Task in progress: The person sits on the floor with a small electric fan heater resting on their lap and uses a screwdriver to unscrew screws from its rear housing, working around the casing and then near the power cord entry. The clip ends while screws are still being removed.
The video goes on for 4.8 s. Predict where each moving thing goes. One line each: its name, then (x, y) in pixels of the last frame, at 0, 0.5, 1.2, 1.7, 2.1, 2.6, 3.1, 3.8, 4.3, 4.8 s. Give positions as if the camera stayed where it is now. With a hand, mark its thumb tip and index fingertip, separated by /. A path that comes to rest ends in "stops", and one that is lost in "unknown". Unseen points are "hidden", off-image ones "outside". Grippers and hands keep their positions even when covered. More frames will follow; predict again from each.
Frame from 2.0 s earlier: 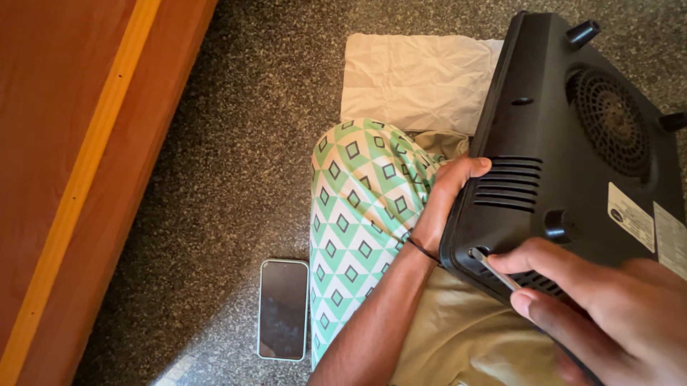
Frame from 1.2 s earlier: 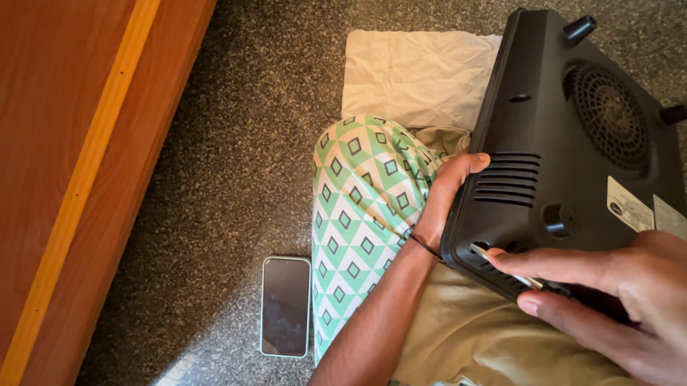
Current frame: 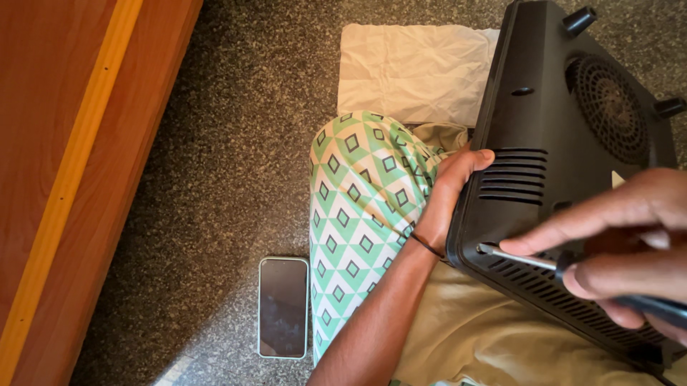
black electric fan heater: (576, 178) (578, 179) (578, 163) (574, 202) (578, 187) (579, 182) (581, 181) (566, 183) (581, 180) (572, 170)
black-handled screwdriver: (580, 273) (598, 251) (505, 248) (593, 172) (587, 209) (590, 292) (569, 275) (540, 269) (529, 260) (497, 241)
left hand: (483, 153)/(496, 164) (484, 150)/(496, 163) (476, 153)/(488, 165) (475, 153)/(486, 164) (476, 152)/(496, 163) (483, 148)/(496, 158) (483, 150)/(494, 161) (469, 147)/(496, 154) (432, 138)/(475, 151) (433, 146)/(470, 152)
right hand: (573, 279)/(532, 249) (586, 268)/(547, 222) (490, 254)/(478, 229) (576, 184)/(531, 142) (600, 241)/(560, 154) (599, 298)/(552, 259) (599, 269)/(542, 251) (561, 273)/(506, 260) (530, 268)/(493, 257) (518, 249)/(472, 240)

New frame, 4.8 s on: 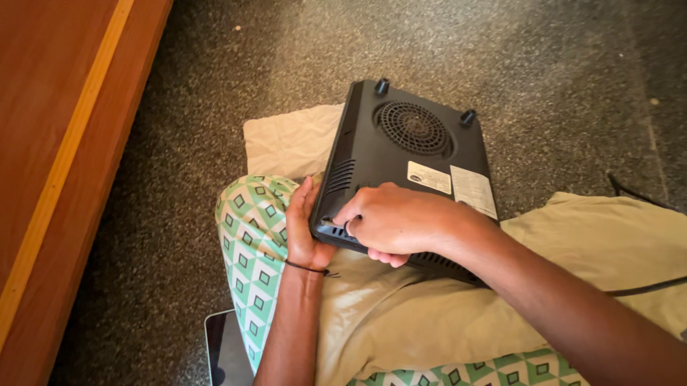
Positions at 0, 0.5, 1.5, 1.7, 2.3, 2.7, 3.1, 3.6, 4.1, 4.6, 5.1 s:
black electric fan heater: (406, 172) (407, 170) (426, 144) (428, 134) (445, 122) (443, 124) (440, 124) (441, 122) (435, 119) (442, 116) (432, 133)
black-handled screwdriver: (346, 226) (349, 223) (392, 198) (407, 190) (408, 184) (404, 168) (382, 172) (392, 177) (402, 181) (440, 162) (532, 102)
left hand: (307, 180)/(336, 178) (311, 189)/(337, 176) (344, 179)/(361, 128) (346, 172)/(365, 120) (350, 173)/(374, 111) (346, 180)/(374, 113) (352, 191)/(371, 121) (357, 211)/(362, 155) (370, 207)/(369, 116) (360, 184)/(371, 103) (335, 170)/(370, 103)
right hand: (353, 225)/(335, 233) (357, 219)/(337, 224) (396, 202)/(377, 187) (408, 200)/(386, 177) (413, 183)/(394, 185) (390, 168)/(400, 175) (388, 181)/(370, 178) (389, 182)/(385, 183) (436, 204)/(404, 178) (456, 188)/(408, 167) (525, 115)/(530, 84)

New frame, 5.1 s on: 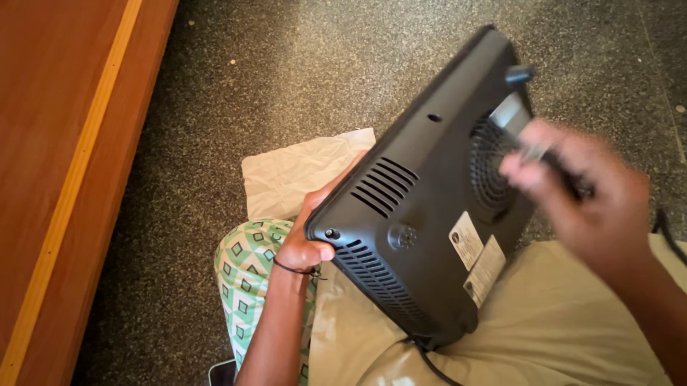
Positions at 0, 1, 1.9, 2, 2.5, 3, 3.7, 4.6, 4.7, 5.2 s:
black electric fan heater: (435, 198) (435, 198) (440, 210) (442, 210) (443, 199) (447, 202) (440, 204) (451, 205) stops
black-handled screwdriver: (547, 159) (571, 135) (566, 160) (572, 159) (414, 168) (424, 171) (394, 189) (416, 186) (412, 184) (441, 181)
left hand: (327, 253)/(366, 158) (300, 152)/(332, 153) (313, 156)/(353, 138) (314, 156)/(354, 137) (388, 206)/(366, 140) (403, 220)/(379, 144) (406, 215)/(380, 141) (423, 232)/(395, 153) stops
right hand: (539, 173)/(543, 139) (561, 134)/(574, 119) (557, 155)/(569, 144) (566, 148)/(580, 134) (431, 175)/(407, 154) (436, 204)/(398, 172) (419, 222)/(409, 191) (443, 206)/(412, 182) (451, 207)/(419, 183) (471, 214)/(412, 177)

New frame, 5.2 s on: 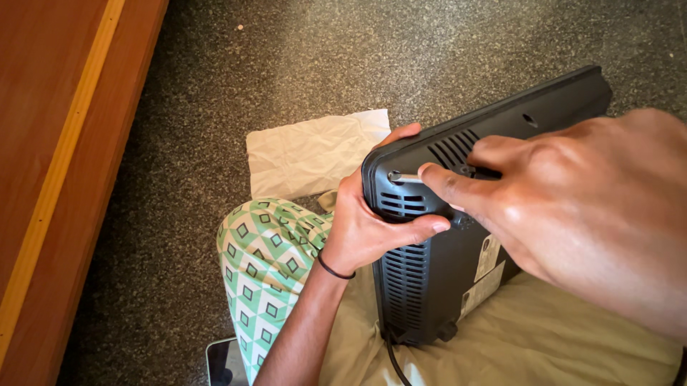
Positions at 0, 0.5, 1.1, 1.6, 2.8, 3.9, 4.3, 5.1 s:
black electric fan heater: (476, 202) (477, 199) (486, 203) (491, 202) (491, 199) (497, 197) stops
black-handled screwdriver: (467, 174) (463, 170) (492, 169) (502, 206) (494, 184) (501, 213) (514, 233) (506, 292)
left hand: (444, 229)/(418, 141) (446, 227)/(418, 135) (459, 238)/(428, 136) (463, 244)/(430, 141) (466, 244)/(433, 139) (472, 244)/(440, 142) (472, 246)/(440, 144) (469, 249)/(439, 146)
right hand: (496, 211)/(435, 167) (508, 217)/(436, 168) (523, 211)/(441, 168) (522, 242)/(466, 182) (530, 237)/(451, 172) (522, 227)/(481, 189) (499, 246)/(467, 199) (487, 249)/(454, 242)

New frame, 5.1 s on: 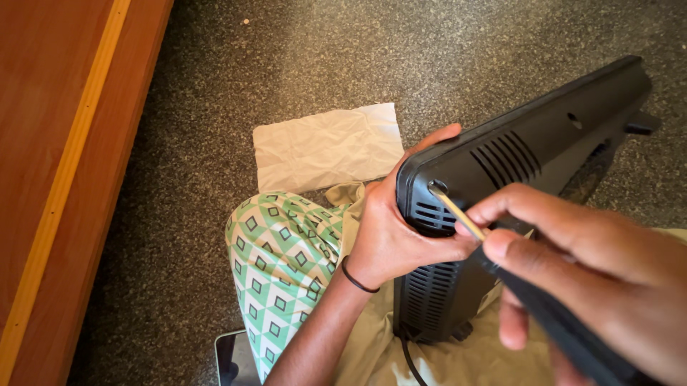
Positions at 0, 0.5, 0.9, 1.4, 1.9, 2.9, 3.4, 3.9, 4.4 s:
black electric fan heater: (507, 188) (506, 187) (518, 192) (498, 182) (511, 197) (556, 235) (566, 231) (578, 236) (591, 242)
black-handled screwdriver: (515, 279) (531, 261) (465, 243) (459, 297) (452, 313) (504, 353) (518, 355) (531, 378) outside
left hand: (478, 239)/(449, 138) (480, 240)/(448, 138) (478, 246)/(458, 145) (475, 228)/(437, 129) (481, 235)/(444, 135) (526, 273)/(491, 160) (527, 274)/(500, 161) (540, 282)/(508, 167) (544, 293)/(521, 180)
right hand: (496, 237)/(464, 231) (496, 244)/(477, 222) (468, 291)/(492, 250) (426, 250)/(436, 230) (430, 249)/(431, 223) (477, 303)/(481, 257) (481, 311)/(492, 262) (514, 312)/(499, 270) (521, 327)/(499, 279)

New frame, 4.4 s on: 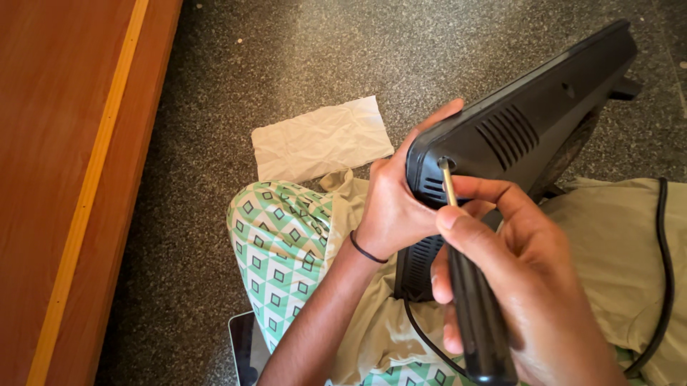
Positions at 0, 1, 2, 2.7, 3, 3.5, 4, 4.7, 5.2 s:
black electric fan heater: (510, 154) (510, 148) (516, 146) (511, 141) (506, 140) (516, 137) stops
black-handled screwdriver: (470, 279) (505, 266) (552, 234) (532, 207) (528, 200) (556, 177) (556, 155) (556, 144) (545, 140)
right hand: (451, 218)/(442, 195) (465, 243)/(458, 182) (510, 230)/(485, 177) (504, 214)/(466, 165) (504, 213)/(459, 162) (556, 209)/(485, 177) (563, 183)/(472, 167) (535, 179)/(476, 165) (556, 174)/(465, 155)

